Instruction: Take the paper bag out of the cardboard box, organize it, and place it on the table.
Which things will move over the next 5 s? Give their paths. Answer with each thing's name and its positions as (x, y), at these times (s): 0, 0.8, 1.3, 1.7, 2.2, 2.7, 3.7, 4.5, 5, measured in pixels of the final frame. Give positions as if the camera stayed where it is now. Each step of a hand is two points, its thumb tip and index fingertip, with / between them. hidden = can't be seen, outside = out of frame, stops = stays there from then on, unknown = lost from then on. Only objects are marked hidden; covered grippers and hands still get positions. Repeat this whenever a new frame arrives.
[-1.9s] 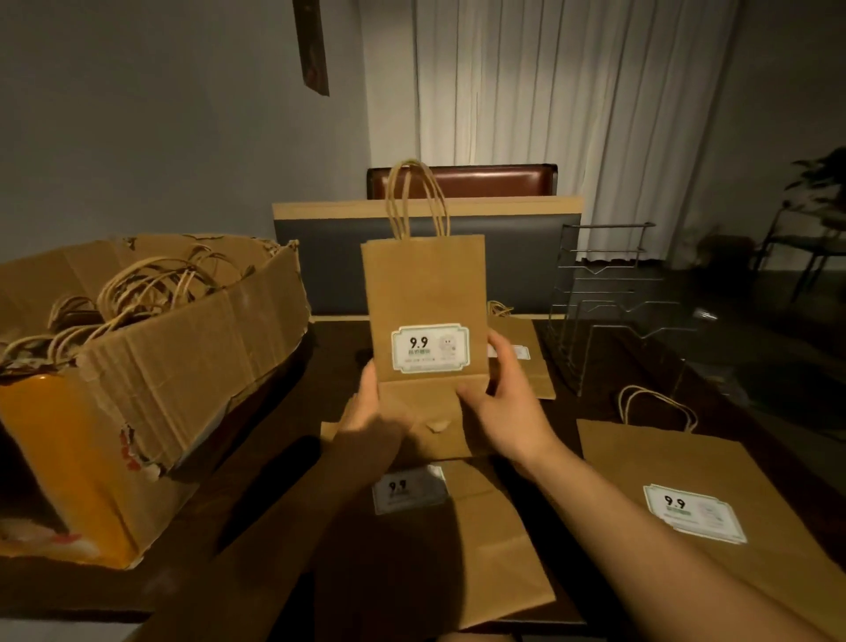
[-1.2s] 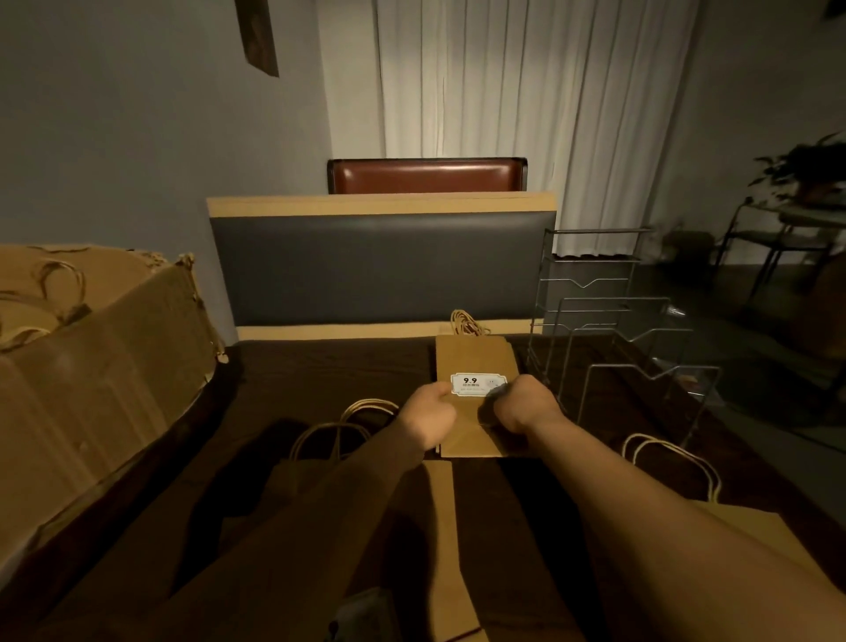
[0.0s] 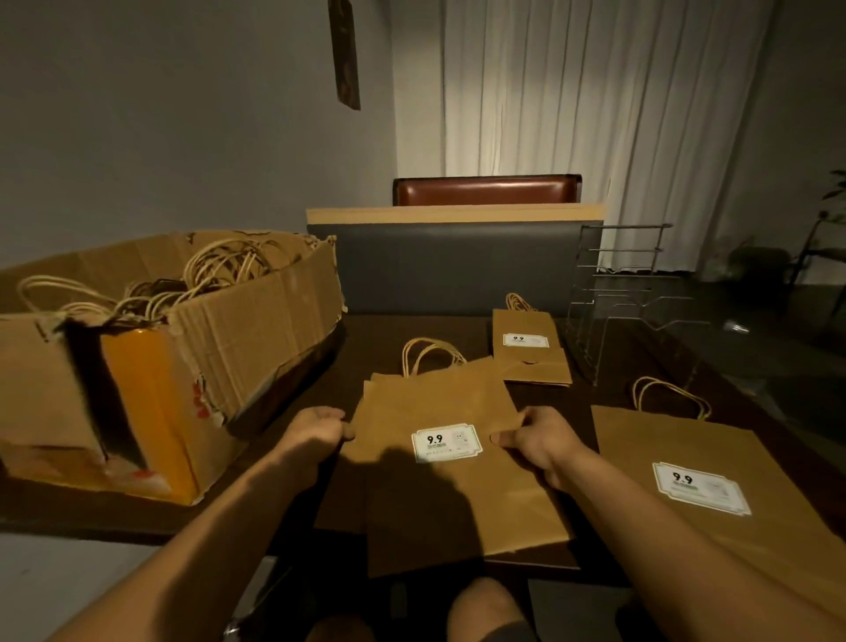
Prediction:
large brown paper bag with label: (452, 463) (429, 436) (436, 378) (424, 465) (430, 368) (617, 384) (669, 470) hidden hidden
large brown paper bag with label: (346, 483) (346, 483) (346, 483) (379, 451) (424, 367) (638, 393) hidden hidden hidden
left hand: (350, 439)/(347, 424) (363, 418)/(359, 398) (363, 370)/(371, 368) (356, 421)/(355, 407) (379, 422)/(366, 389) (582, 427)/(561, 356) (636, 396)/(596, 379) (160, 254)/(134, 233) unknown
right hand: (491, 441)/(499, 429) (463, 422)/(468, 415) (468, 355)/(474, 354) (453, 432)/(468, 395) (474, 404)/(483, 376) (727, 405)/(740, 372) (725, 445)/(737, 421) (210, 243)/(223, 246) unknown

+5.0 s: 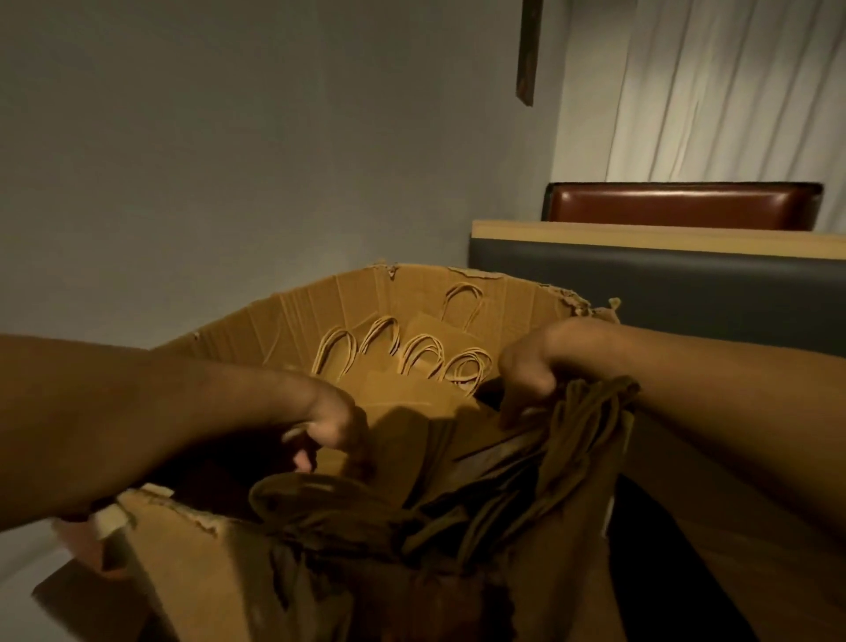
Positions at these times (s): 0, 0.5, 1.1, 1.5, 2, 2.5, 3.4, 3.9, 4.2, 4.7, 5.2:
bunch of small brown paper bags: (412, 430) (415, 429) (410, 372) (384, 423) (380, 429) (367, 423) (366, 240) outside outside outside outside
small brown paper bag with label: hidden hidden hidden (502, 439) (500, 442) (491, 422) (385, 165) outside outside outside outside

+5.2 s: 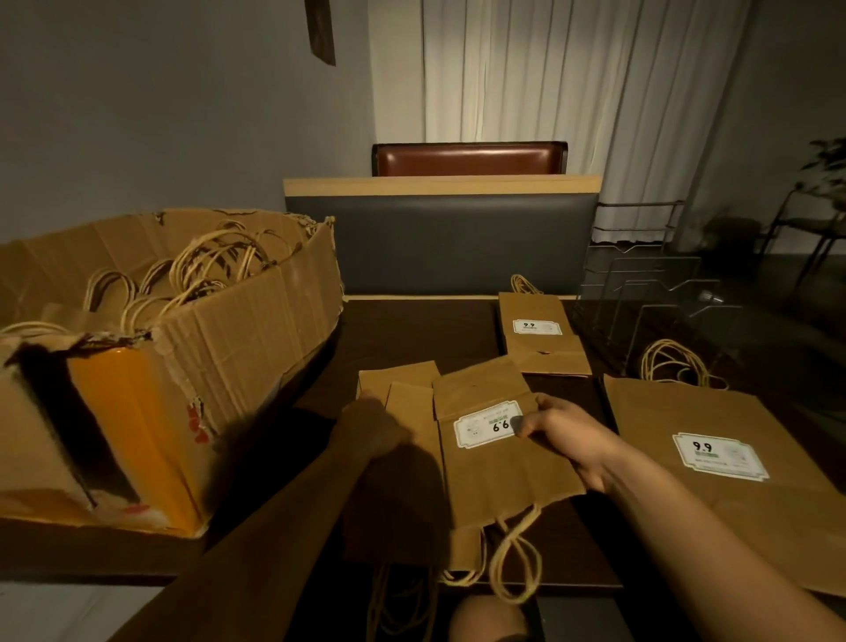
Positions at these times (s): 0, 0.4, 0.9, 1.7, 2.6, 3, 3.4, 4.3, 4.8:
bunch of small brown paper bags: (397, 463) (391, 391) (391, 416) (384, 446) (391, 457) (405, 464) (391, 403) (396, 422) (519, 436)
small brown paper bag with label: (500, 439) (512, 436) (502, 427) (472, 442) (502, 426) (525, 475) (512, 463) (501, 464) (520, 503)
left hand: (416, 436)/(382, 416) (348, 306)/(360, 290) (420, 245)/(426, 214) (385, 409)/(382, 402) (466, 386)/(474, 372) (440, 480)/(397, 402) (361, 388)/(367, 382) (393, 399)/(397, 404) (482, 468)/(474, 444)
right hand: (516, 438)/(503, 413) (534, 427)/(511, 405) (516, 417)/(499, 379) (499, 424)/(483, 421) (513, 399)/(504, 389) (543, 444)/(519, 414) (536, 450)/(519, 422) (505, 444)/(502, 417) (567, 376)/(506, 410)

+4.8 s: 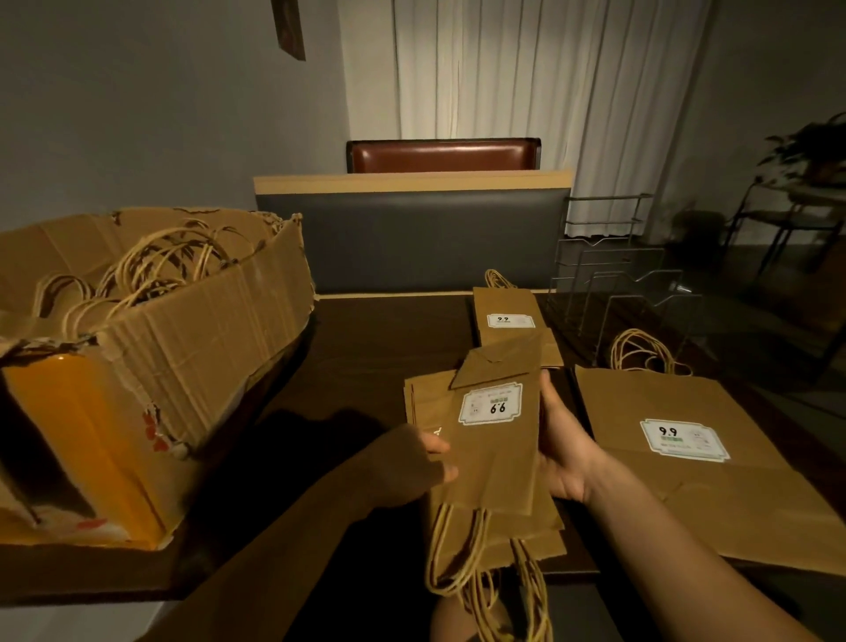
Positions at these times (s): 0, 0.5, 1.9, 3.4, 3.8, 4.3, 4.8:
bunch of small brown paper bags: (492, 430) (474, 426) hidden hidden hidden hidden hidden
small brown paper bag with label: (496, 496) (482, 478) (416, 374) (475, 312) (463, 331) (499, 282) (518, 308)
left hand: (456, 463)/(449, 440) (413, 425)/(402, 409) (408, 423)/(395, 383) (468, 331)/(457, 299) (459, 374)/(436, 340) (495, 315)/(485, 293) (503, 293)/(461, 251)
right hand: (538, 368)/(481, 405) (491, 407)/(494, 394) (424, 414)/(435, 379) (493, 345)/(505, 304) (476, 375)/(482, 338) (508, 303)/(524, 305) (506, 299)/(533, 254)

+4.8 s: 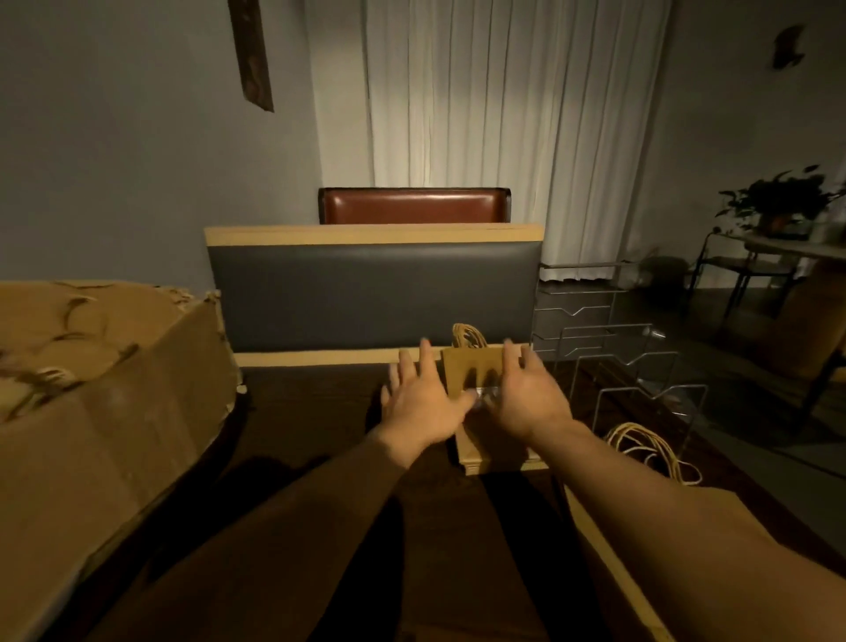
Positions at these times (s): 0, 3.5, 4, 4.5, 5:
small brown paper bag with label: hidden (44, 490) outside (36, 311) (111, 263)
left hand: (472, 387)/(421, 332) outside outside outside outside
right hand: (477, 391)/(507, 335) (54, 449)/(39, 467) outside (39, 257)/(36, 271) (115, 214)/(110, 217)

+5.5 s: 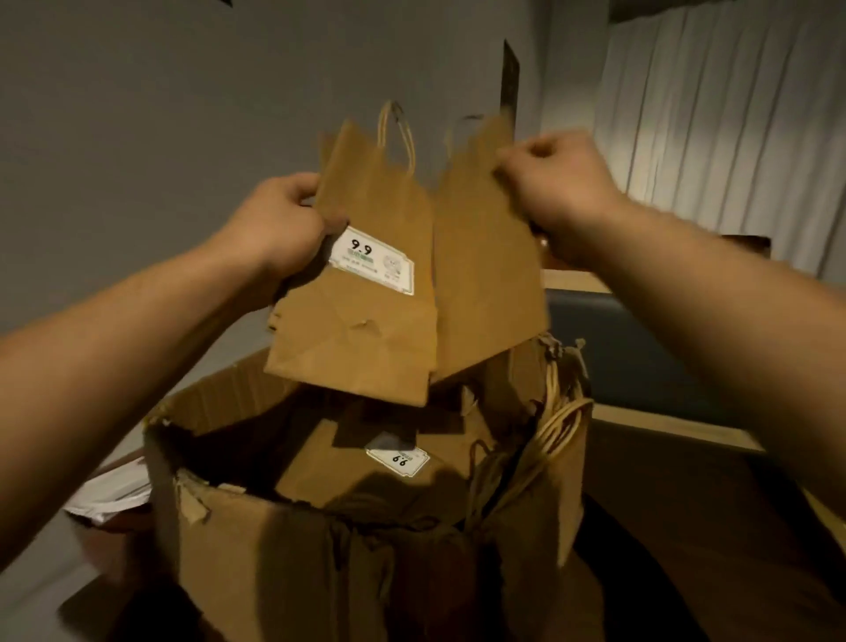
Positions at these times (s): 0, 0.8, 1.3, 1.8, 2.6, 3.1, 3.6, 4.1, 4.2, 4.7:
bunch of small brown paper bags: (360, 271) (820, 602) outside outside outside outside outside outside outside outside
small brown paper bag with label: (486, 252) outside outside outside outside outside outside outside outside outside
left hand: (350, 213)/(365, 203) (823, 552)/outside outside outside outside/(657, 585) outside/(683, 594) outside outside/(681, 606) outside outside
right hand: (493, 159)/(483, 183) outside outside outside outside outside outside outside outside outside

